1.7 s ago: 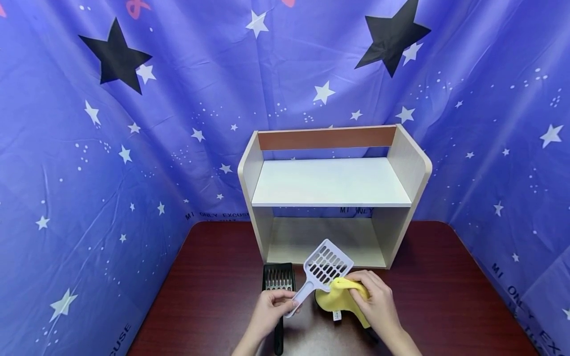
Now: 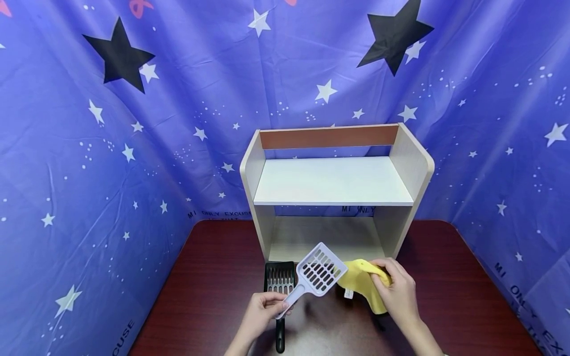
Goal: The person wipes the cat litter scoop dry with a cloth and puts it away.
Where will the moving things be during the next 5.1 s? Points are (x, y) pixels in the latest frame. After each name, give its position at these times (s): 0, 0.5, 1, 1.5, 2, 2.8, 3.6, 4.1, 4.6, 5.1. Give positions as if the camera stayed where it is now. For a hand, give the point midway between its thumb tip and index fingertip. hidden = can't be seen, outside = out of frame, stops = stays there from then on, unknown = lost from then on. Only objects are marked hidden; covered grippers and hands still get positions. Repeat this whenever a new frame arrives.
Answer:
lavender litter scoop: (316, 274) (315, 268) (321, 272) (318, 275) (316, 282) (316, 289) (312, 284) (308, 283) (311, 285) (317, 293)
yellow cleaning cloth: (363, 282) (348, 300) (348, 297) (356, 291) (363, 285) (355, 298) (359, 304) (358, 307) (361, 303) (361, 301)
left hand: (293, 305) (293, 299) (298, 304) (293, 307) (288, 307) (286, 305) (281, 298) (278, 297) (279, 300) (285, 304)
right hand: (375, 269) (355, 285) (358, 282) (365, 278) (373, 273) (356, 282) (361, 289) (361, 290) (365, 285) (362, 284)

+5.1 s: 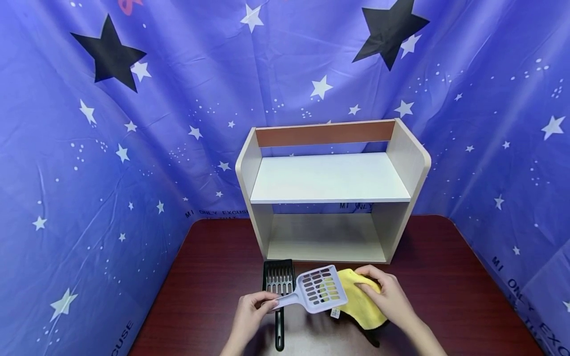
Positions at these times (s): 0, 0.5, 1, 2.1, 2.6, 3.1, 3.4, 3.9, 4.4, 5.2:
lavender litter scoop: (315, 291) (312, 287) (307, 278) (305, 259) (304, 246) (298, 227) (292, 214) (283, 198) (281, 189) (279, 188)
left hand: (283, 302) (280, 298) (275, 291) (273, 275) (273, 264) (269, 250) (265, 242) (260, 228) (259, 219) (258, 208)

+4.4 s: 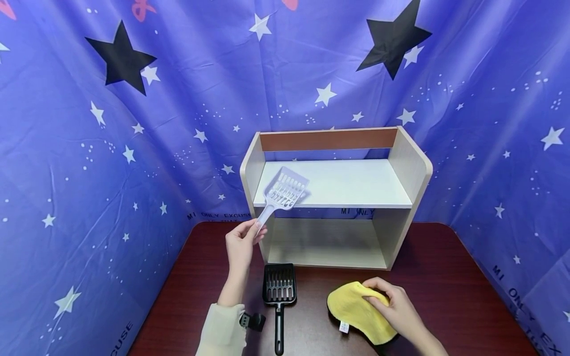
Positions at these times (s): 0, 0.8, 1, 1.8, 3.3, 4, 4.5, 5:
lavender litter scoop: (284, 193) (282, 192) (282, 191) (281, 192) (282, 182) stops
left hand: (262, 221) (262, 211) (263, 211) (272, 217) (276, 207) (278, 213) (276, 221) (276, 233)

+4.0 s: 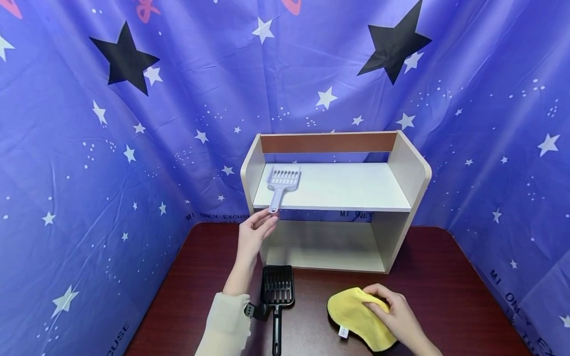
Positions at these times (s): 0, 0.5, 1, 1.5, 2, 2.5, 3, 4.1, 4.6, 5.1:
left hand: (278, 215) (276, 222) (275, 234) (271, 246) (266, 263) (262, 277) (258, 287) (262, 304) (266, 311) (270, 316)

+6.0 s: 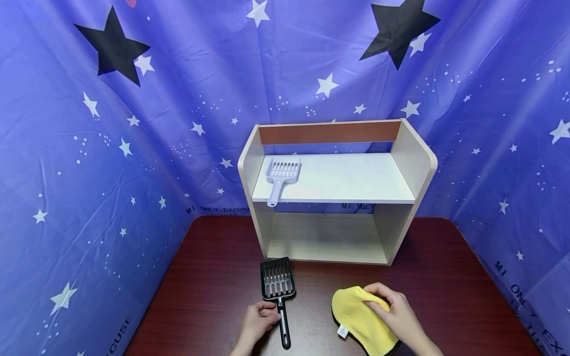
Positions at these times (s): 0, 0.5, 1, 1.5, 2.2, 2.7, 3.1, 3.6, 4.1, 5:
black litter scoop: (279, 288) (279, 287) (279, 288) (279, 286) (281, 283) (290, 287) (296, 286) (297, 284) (301, 284) (312, 284)
yellow cleaning cloth: (363, 318) (363, 319) (363, 319) (363, 319) (364, 320) (364, 319) (364, 319) (363, 319) (360, 320) (347, 317)
left hand: (281, 315) (283, 314) (282, 315) (280, 313) (276, 308) (278, 306) (279, 307) (280, 305) (279, 303) (288, 303)

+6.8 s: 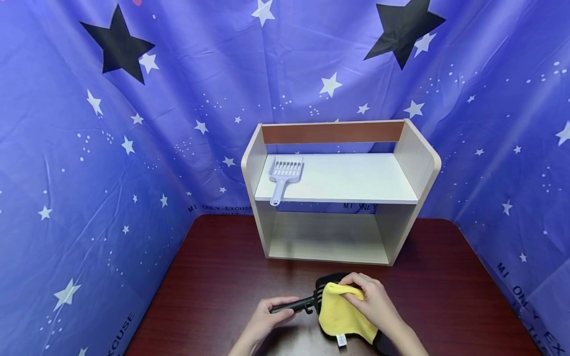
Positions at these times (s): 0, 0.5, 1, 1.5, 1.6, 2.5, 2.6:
yellow cleaning cloth: (345, 310) (344, 307) (343, 304) (347, 300) (348, 299) (354, 294) (353, 296)
right hand: (346, 292) (348, 292) (352, 286) (359, 283) (360, 283) (368, 281) (365, 283)

